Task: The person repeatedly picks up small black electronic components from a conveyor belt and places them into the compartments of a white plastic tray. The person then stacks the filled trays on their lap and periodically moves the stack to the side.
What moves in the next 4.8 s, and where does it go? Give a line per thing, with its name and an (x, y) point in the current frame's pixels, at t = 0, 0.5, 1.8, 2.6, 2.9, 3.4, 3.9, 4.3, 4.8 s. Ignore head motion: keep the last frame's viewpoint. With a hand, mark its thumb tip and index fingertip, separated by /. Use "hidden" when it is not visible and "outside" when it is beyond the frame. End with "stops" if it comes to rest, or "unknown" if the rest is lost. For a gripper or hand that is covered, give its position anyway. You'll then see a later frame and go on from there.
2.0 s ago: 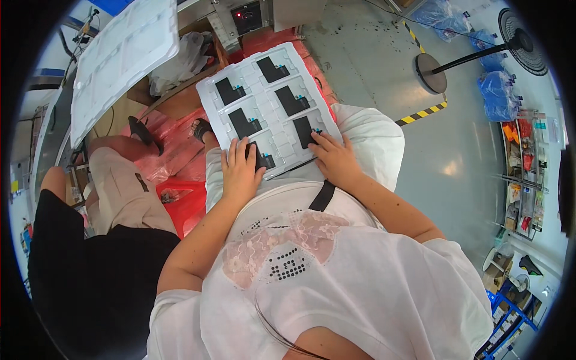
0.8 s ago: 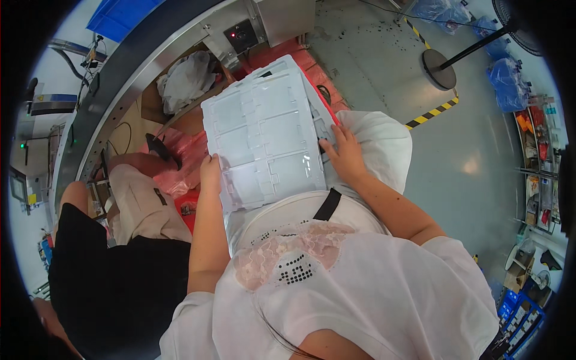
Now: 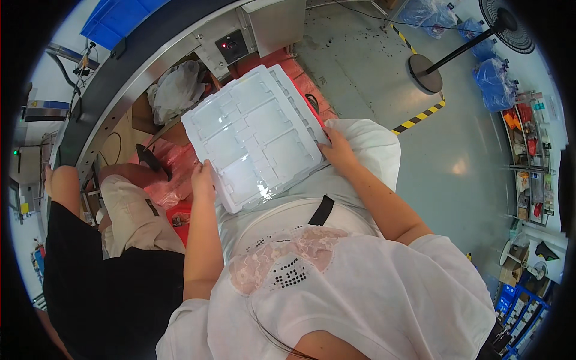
white plastic tray: (250, 137) (265, 133) stops
black electronic component: hidden hidden (155, 68) (227, 119) stops
black electronic component: hidden hidden (243, 53) (264, 94) stops
black electronic component: hidden hidden hidden hidden hidden (95, 78) (117, 49) (193, 101) (241, 147)
black electronic component: hidden hidden hidden hidden hidden hidden (254, 108) (283, 125) (284, 125)
left hand: (207, 160)/(212, 161) (223, 156)/(224, 154) (132, 60)/(129, 59) (249, 136)/(229, 118) (198, 100)/(191, 89) (93, 85)/(85, 97) (120, 50)/(108, 57) (181, 110)/(176, 99) (247, 158)/(234, 139)
right hand: (319, 142)/(324, 129) (317, 129)/(326, 130) (246, 40)/(246, 34) (266, 117)/(268, 105) (192, 26)/(193, 26) outside (258, 101)/(246, 104) (293, 141)/(280, 120) (292, 152)/(287, 133)

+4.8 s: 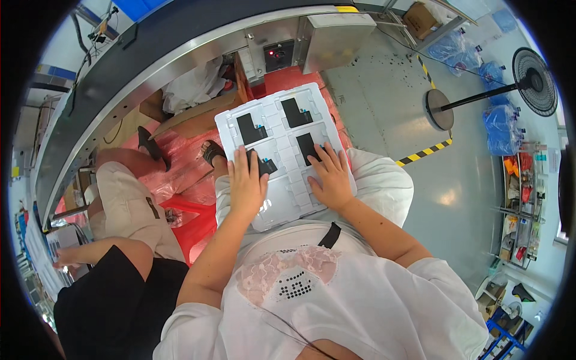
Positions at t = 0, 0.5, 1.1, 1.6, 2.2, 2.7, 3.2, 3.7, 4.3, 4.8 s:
white plastic tray: hidden (51, 174) (51, 174) (51, 174) (51, 174) (51, 174) (207, 119) (289, 155) (281, 152) (282, 154)
black electronic component: hidden hidden (118, 42) (207, 76) (283, 202) (279, 201) (279, 201) hidden hidden hidden
black electronic component: hidden hidden hidden (298, 149) (319, 182) (321, 185) (318, 185) hidden hidden hidden
left hand: (264, 175)/(255, 153) (265, 174)/(262, 156) (127, 41)/(111, 52) (193, 83)/(184, 70) (280, 211)/(277, 183) (127, 123)/(161, 108) (170, 178)/(180, 162) (232, 175)/(236, 181) (237, 181)/(236, 174) (188, 170)/(187, 158)
right hand: (312, 178)/(311, 158) (283, 90)/(285, 72) outside (308, 136)/(299, 127) (328, 207)/(321, 197) (337, 192)/(336, 186) (333, 191)/(332, 185) (340, 177)/(352, 166) (339, 182)/(349, 169) (334, 160)/(342, 150)

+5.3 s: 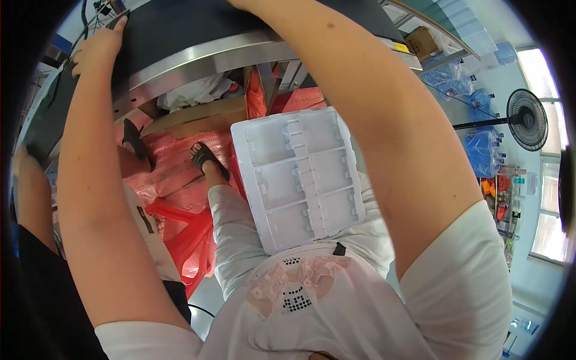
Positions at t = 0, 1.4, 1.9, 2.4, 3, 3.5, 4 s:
black electronic component: (117, 22) (265, 140) (273, 146) stops
black electronic component: hidden hidden hidden hidden (284, 189) (273, 181) (279, 186)
left hand: (118, 16)/(91, 34) (283, 172)/(273, 146) (142, 0)/outside (144, 13)/(121, 19) (276, 181)/(276, 163) (281, 202)/(265, 179) (205, 116)/(190, 95)
right hand: outside (318, 157)/(317, 145) outside outside (330, 172)/(323, 154) (329, 194)/(331, 183) (326, 26)/(340, 5)

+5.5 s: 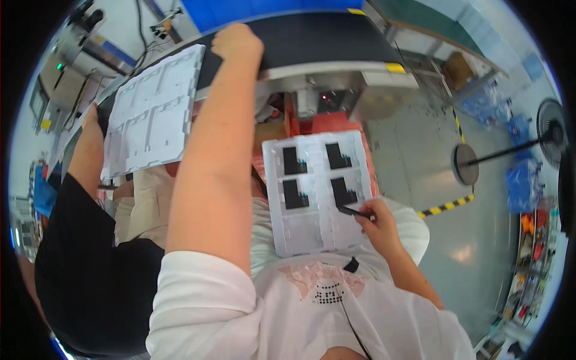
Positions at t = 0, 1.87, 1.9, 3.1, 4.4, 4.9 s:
white plastic tray: (151, 112) (294, 182) (298, 186) (319, 191) stops
black electronic component: (355, 212) (357, 231) (357, 231) hidden hidden hidden
black electronic component: hidden hidden hidden (176, 56) (288, 22) (290, 161)
black electronic component: hidden hidden hidden (252, 25) (343, 150) (335, 155)
left hand: (247, 39)/(235, 35) (240, 186)/(248, 181) (245, 191)/(250, 188) (275, 191)/(273, 191) (279, 25)/(272, 20) (290, 148)/(296, 140)
right hand: (358, 218)/(362, 209) (370, 221)/(379, 212) (371, 220)/(379, 211) (368, 200)/(377, 212) (342, 147)/(335, 138) (338, 178)/(337, 158)

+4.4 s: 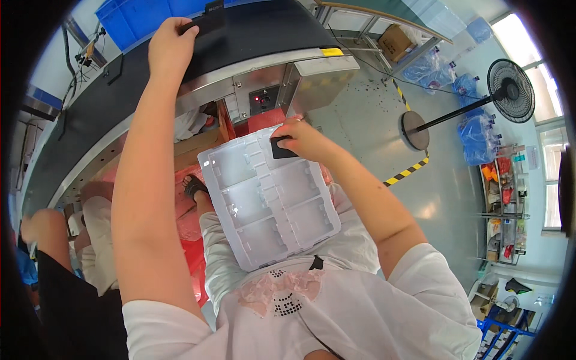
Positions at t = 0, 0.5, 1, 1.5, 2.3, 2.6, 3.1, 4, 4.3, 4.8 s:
black electronic component: (205, 20) (230, 173) stops
black electronic component: hidden (76, 104) (76, 104) (138, 49) (240, 203) (249, 209) stops
black electronic component: (113, 69) (113, 69) (113, 69) (240, 9) (291, 174) (290, 182) (290, 184) (291, 190) stops
black electronic component: hidden hidden hidden hidden hidden hidden (77, 105) (129, 52) (175, 96) (262, 246)
black electronic component: hidden hidden hidden hidden (99, 80) (99, 80) (99, 80) (229, 31) (297, 191) (299, 218)
left hand: (196, 26)/(188, 21) (227, 158)/(232, 148) (221, 164)/(210, 149) (146, 52)/(126, 65) (234, 186)/(233, 181) (248, 206)/(238, 191) (228, 187)/(216, 171) (127, 66)/(118, 63) (148, 96)/(152, 74) (248, 242)/(251, 227)
right hand: (282, 146)/(272, 138) (284, 178)/(279, 158) (303, 157)/(311, 137) (230, 15)/(260, 8) (286, 167)/(278, 161) (289, 195)/(287, 177) (262, 187)/(263, 169) (240, 36)/(246, 24) (301, 181)/(291, 175) (303, 236)/(298, 223)

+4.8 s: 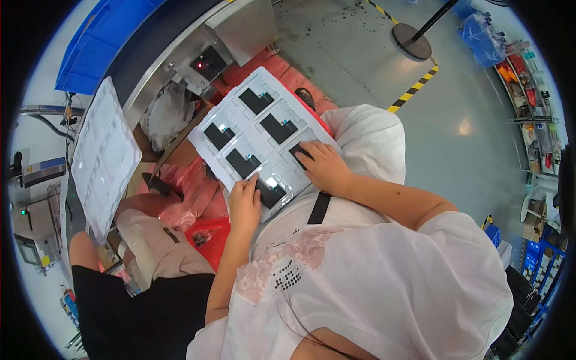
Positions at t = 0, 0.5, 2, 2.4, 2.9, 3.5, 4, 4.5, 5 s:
white plastic tray: (103, 157) (103, 157) (261, 140) (262, 142) (257, 144) stops
black electronic component: hidden hidden hidden (75, 156) (85, 122) (96, 87) (149, 107) (217, 132) (221, 131)
black electronic component: hidden hidden (58, 109) (58, 109) (103, 63) (113, 83) (252, 96) (250, 102) (243, 104)
left hand: (258, 193)/(256, 178) (122, 159)/(146, 137) (231, 185)/(231, 180) (227, 181)/(217, 175) (88, 117)/(79, 135) (97, 93)/(92, 94) (139, 96)/(141, 88) (224, 131)/(212, 119) (242, 137)/(227, 126)
right hand: (309, 171)/(299, 159) (321, 163)/(316, 153) (294, 120)/(305, 115) (301, 118)/(314, 104) (125, 62)/(136, 42) (156, 58)/(150, 50) (264, 99)/(246, 86) (268, 103)/(263, 91) (131, 73)/(124, 66)

